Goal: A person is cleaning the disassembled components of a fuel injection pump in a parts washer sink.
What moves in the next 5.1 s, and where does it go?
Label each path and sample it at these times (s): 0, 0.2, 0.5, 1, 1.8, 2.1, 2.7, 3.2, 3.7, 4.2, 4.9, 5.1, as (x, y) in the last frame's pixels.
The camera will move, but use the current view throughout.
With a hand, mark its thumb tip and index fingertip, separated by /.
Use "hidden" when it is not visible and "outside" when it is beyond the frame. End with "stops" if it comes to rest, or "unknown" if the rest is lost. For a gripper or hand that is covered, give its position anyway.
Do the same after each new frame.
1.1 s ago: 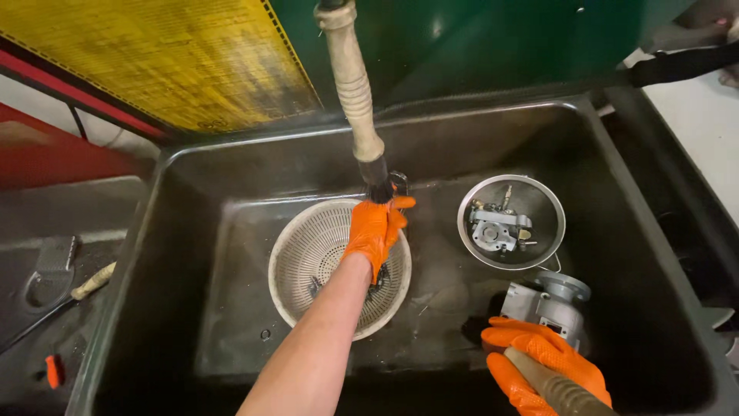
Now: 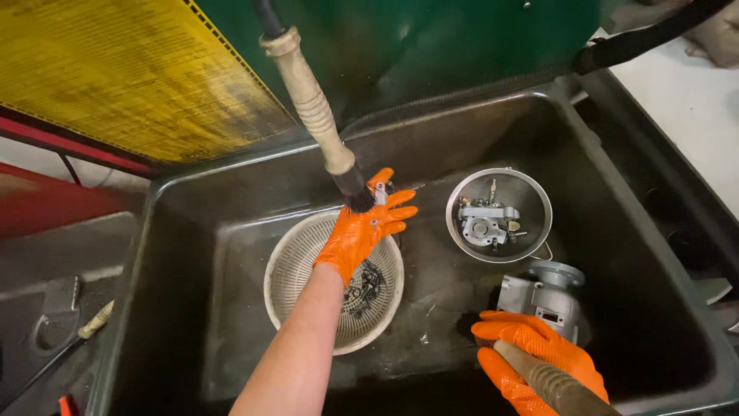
small flat metal lever: (380, 195) (383, 208) (375, 216) (376, 230) (380, 224) (375, 230) (372, 233) (369, 235) (364, 232) (369, 221) (397, 266) (423, 282)
wooden-handled cleaning brush: (531, 371) (531, 370) (529, 369) (527, 367) (524, 363) (524, 363) (524, 364) (524, 363) (525, 364) (524, 362) (499, 342) (550, 313)
left hand: (388, 205)/(388, 171) (376, 186)/(400, 179) (372, 195)/(397, 189) (394, 206)/(392, 191) (371, 204)/(392, 197) (377, 211)/(387, 202) (369, 219)/(378, 208) (380, 216)/(392, 227) (376, 213)/(387, 203) (389, 219)/(402, 214) (416, 267)/(435, 272) (415, 293)/(430, 295)
right hand: (484, 356)/(476, 334) (485, 356)/(476, 333) (487, 353)/(477, 334) (483, 354)/(476, 335) (482, 351)/(477, 333) (482, 357)/(475, 335) (486, 354)/(478, 335) (485, 356)/(477, 336) (483, 354)/(479, 334) (485, 353)/(479, 331) (460, 307)/(435, 276) (474, 295)/(457, 273)

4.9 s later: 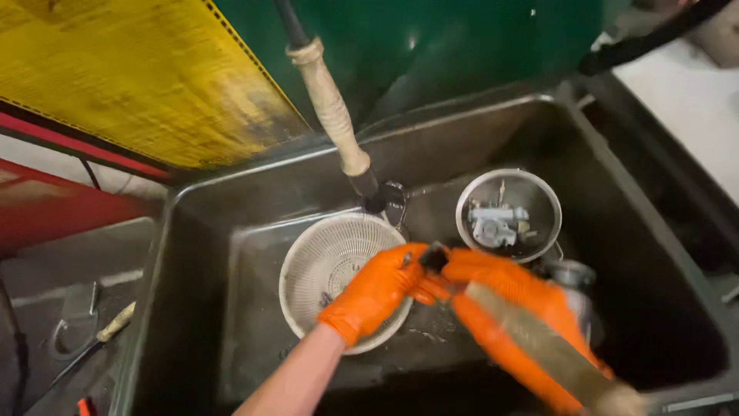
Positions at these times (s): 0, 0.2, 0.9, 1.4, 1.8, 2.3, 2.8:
small flat metal lever: (411, 260) (437, 275) (382, 293) (407, 317) (388, 311) (370, 310) (367, 299)
wooden-handled cleaning brush: (514, 327) (562, 301) (517, 352) (520, 403) (534, 351) (463, 356) (431, 398)
left hand: (431, 260)/(448, 266) (430, 285)/(444, 288) (403, 295)/(429, 282) (399, 327)/(411, 301) (390, 326)/(404, 288) (374, 327)/(386, 285) (383, 335)/(395, 298)
right hand: (475, 295)/(450, 266) (487, 287)/(470, 267) (465, 344)/(464, 296) (472, 346)/(448, 337) (476, 335)/(457, 309) (401, 349)/(381, 323) (399, 363)/(364, 334)

